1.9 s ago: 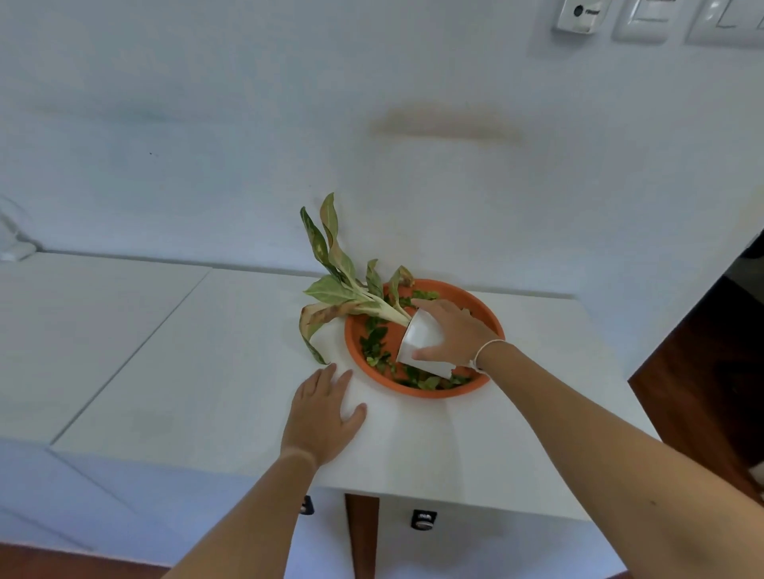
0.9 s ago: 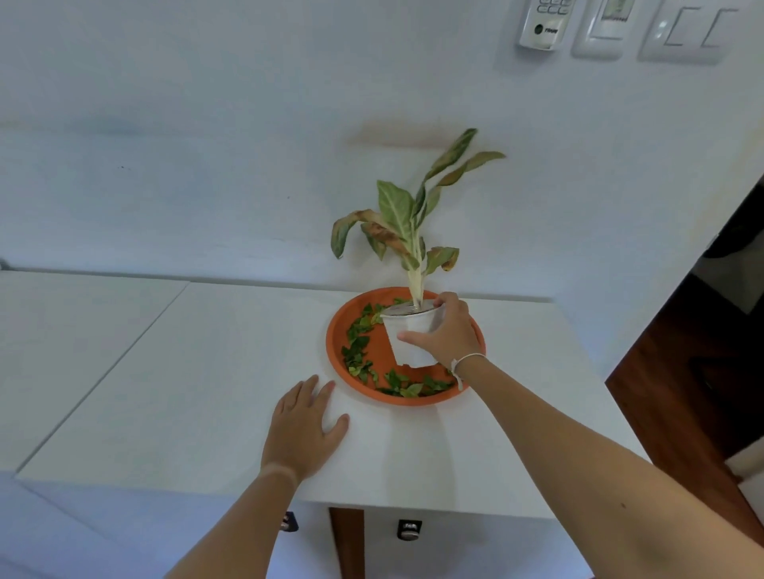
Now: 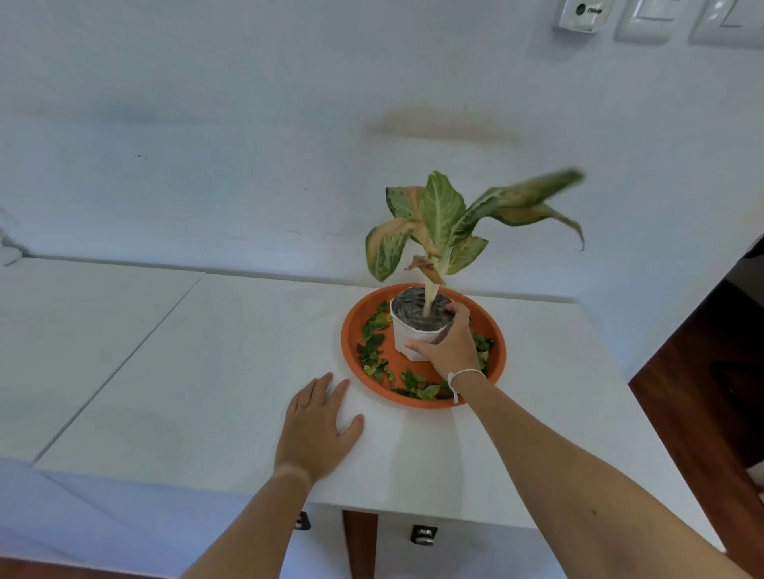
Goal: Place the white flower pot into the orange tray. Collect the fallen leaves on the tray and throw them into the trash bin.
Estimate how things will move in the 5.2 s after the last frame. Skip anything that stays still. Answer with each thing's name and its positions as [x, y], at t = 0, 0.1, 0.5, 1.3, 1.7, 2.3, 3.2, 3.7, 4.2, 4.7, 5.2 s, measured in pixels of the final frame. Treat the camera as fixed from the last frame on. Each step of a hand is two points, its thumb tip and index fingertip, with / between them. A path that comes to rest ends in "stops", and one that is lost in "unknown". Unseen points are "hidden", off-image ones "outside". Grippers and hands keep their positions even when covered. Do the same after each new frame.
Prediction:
handful of small green leaves: [372, 357] [372, 357] [372, 357] [372, 357] [372, 357] [384, 366] [398, 372] [403, 372] [396, 373] [387, 347] [381, 338]
handful of small green leaves: [430, 389] [430, 389] [430, 389] [430, 389] [430, 389] [437, 388] [441, 379] [435, 377] [434, 381] [467, 364] [473, 362]
left hand: [359, 415]/[344, 372] [359, 416]/[344, 373] [359, 416]/[344, 372] [359, 416]/[344, 373] [362, 400]/[343, 368] [412, 384]/[384, 333] [389, 370]/[399, 377] [415, 379]/[401, 374] [395, 373]/[409, 382] [379, 351]/[399, 356] [379, 333]/[381, 349]
right hand: [407, 344]/[443, 303] [407, 345]/[442, 304] [407, 345]/[453, 301] [425, 352]/[467, 310] [437, 382]/[470, 331] [432, 390]/[465, 339] [456, 383]/[450, 356] [417, 383]/[439, 380] [448, 380]/[436, 376] [453, 356]/[458, 347] [475, 352]/[470, 352]

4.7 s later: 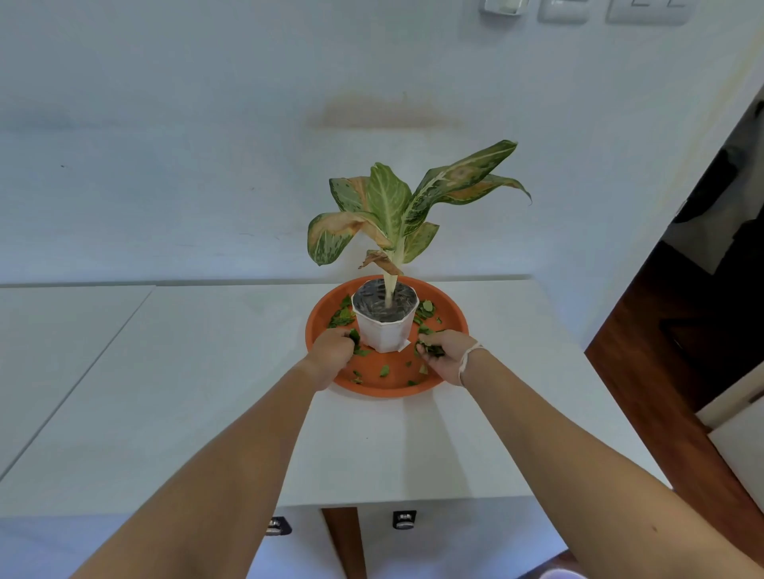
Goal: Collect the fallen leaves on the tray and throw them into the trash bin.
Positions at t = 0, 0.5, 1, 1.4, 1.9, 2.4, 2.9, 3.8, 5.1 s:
handful of small green leaves: [352, 341] [344, 333] [346, 352] [338, 352] hidden hidden hidden [339, 350] hidden
handful of small green leaves: [431, 349] [436, 345] [444, 349] [446, 356] [444, 354] hidden hidden [443, 350] hidden
left hand: [344, 346]/[364, 348] [342, 328]/[344, 343] [347, 343]/[357, 338] [337, 352]/[345, 348] [333, 350]/[344, 344] [368, 374]/[355, 381] [353, 366]/[351, 372] [343, 345]/[339, 346] [385, 364]/[375, 359]
right hand: [417, 342]/[421, 333] [438, 335]/[432, 336] [438, 340]/[444, 340] [441, 348]/[441, 342] [436, 335]/[428, 344] [408, 365]/[434, 367] [428, 370]/[424, 368] [424, 339]/[426, 340] [412, 356]/[410, 361]

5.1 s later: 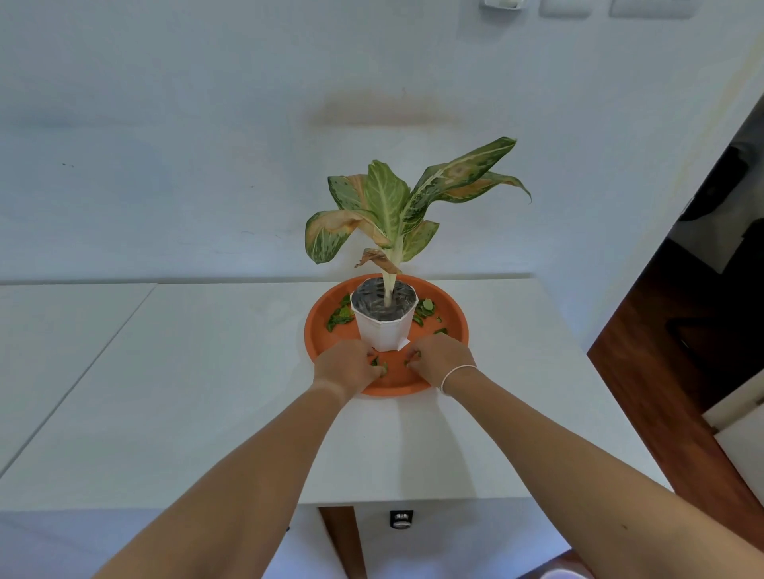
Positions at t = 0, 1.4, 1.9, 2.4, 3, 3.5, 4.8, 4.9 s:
handful of small green leaves: hidden [455, 363] [503, 399] [717, 528] outside outside outside outside
left hand: [383, 363]/[373, 357] [352, 343]/[350, 354] [406, 366]/[400, 376] [601, 427]/[592, 437] outside outside [676, 534]/[664, 546] [706, 506]/[690, 516]
right hand: [411, 356]/[409, 360] [435, 349]/[448, 353] [484, 371]/[504, 390] [697, 462]/[703, 499] outside outside outside outside

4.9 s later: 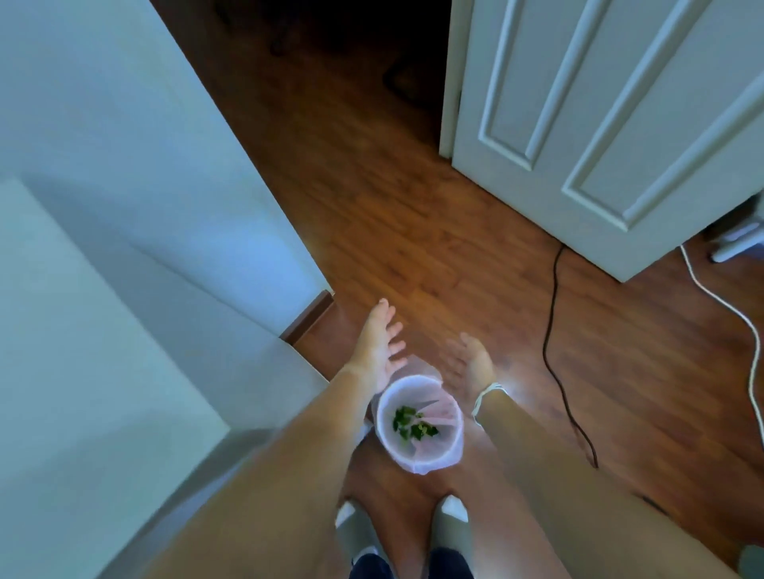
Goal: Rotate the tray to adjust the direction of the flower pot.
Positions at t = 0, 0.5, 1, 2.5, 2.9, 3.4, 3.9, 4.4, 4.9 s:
left hand: [386, 301]/[394, 308] outside/[50, 114] outside outside outside outside outside outside outside
right hand: [458, 334]/[443, 341] [211, 91]/[220, 119] outside outside outside outside outside outside outside

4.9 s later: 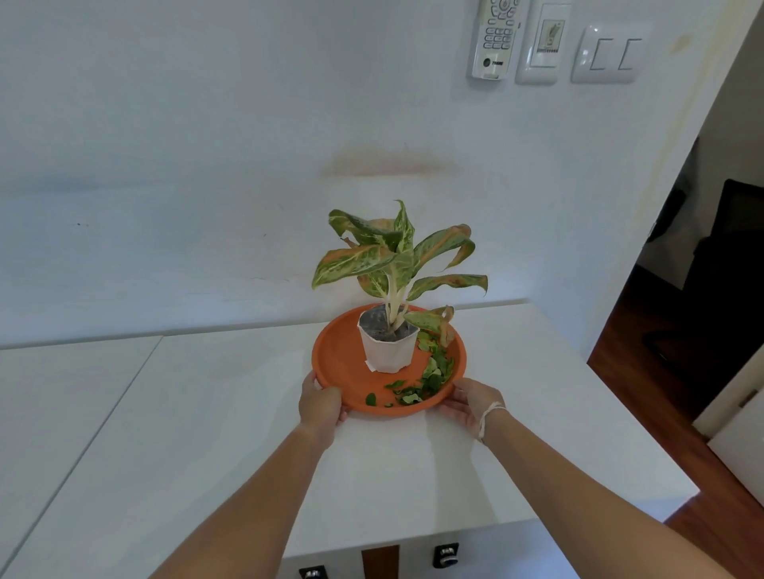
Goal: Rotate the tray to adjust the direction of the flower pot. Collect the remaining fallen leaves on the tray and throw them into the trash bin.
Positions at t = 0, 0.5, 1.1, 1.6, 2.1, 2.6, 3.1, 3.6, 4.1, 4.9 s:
handful of small green leaves: [407, 394] [392, 396] [376, 390] [374, 392] [381, 394] [387, 396] [394, 395] [391, 390] [395, 396] [374, 377]
handful of small green leaves: [437, 368] [436, 374] [431, 369] [434, 373] [435, 372] [434, 375] [426, 384] [415, 383] [410, 391] [436, 367]
left hand: [334, 399]/[320, 370] [330, 390]/[310, 373] [345, 394]/[327, 382] [340, 379]/[323, 363] [366, 386]/[358, 360] [366, 376]/[368, 380] [378, 384]/[387, 393] [399, 396]/[387, 403] [390, 400]/[396, 392] [367, 376]/[380, 366]
right hand: [450, 388]/[444, 389] [446, 394]/[442, 393] [426, 401]/[421, 399] [451, 391]/[451, 388] [454, 367]/[450, 343] [450, 348]/[437, 333] [442, 360]/[435, 369] [407, 394]/[413, 373] [420, 384]/[413, 392] [435, 369]/[432, 362]

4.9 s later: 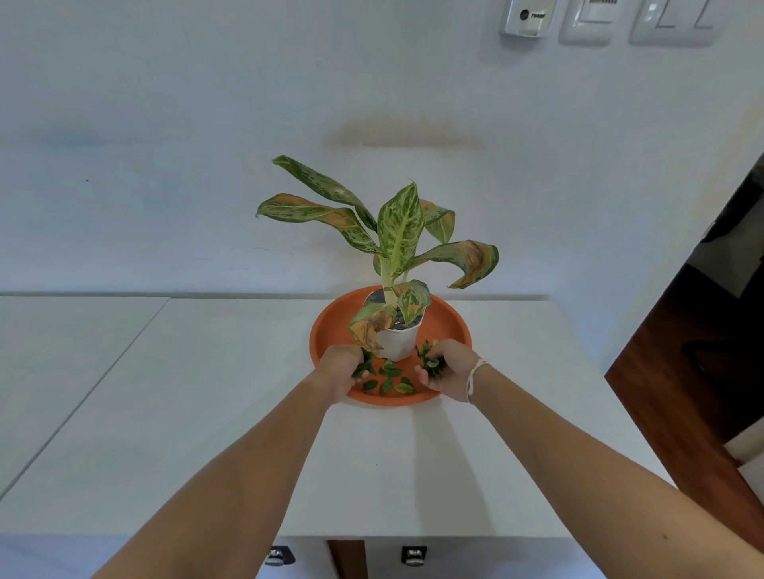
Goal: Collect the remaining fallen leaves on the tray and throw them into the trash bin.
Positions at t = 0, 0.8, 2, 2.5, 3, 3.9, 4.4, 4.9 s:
handful of small green leaves: [363, 364] [357, 367] [336, 358] [357, 369] [376, 378] [351, 378] [356, 376] [362, 374]
handful of small green leaves: [431, 361] [440, 368] [414, 373] [403, 381] [406, 382] hidden hidden [417, 378]
left hand: [357, 362]/[370, 354] [360, 344]/[365, 349] [331, 363]/[334, 365] [349, 360]/[356, 376] [385, 383]/[371, 371] [339, 373]/[335, 385] unknown
right hand: [429, 363]/[426, 356] [430, 358]/[435, 363] [400, 385]/[395, 364] [404, 387]/[383, 362] [409, 377]/[408, 379] unknown

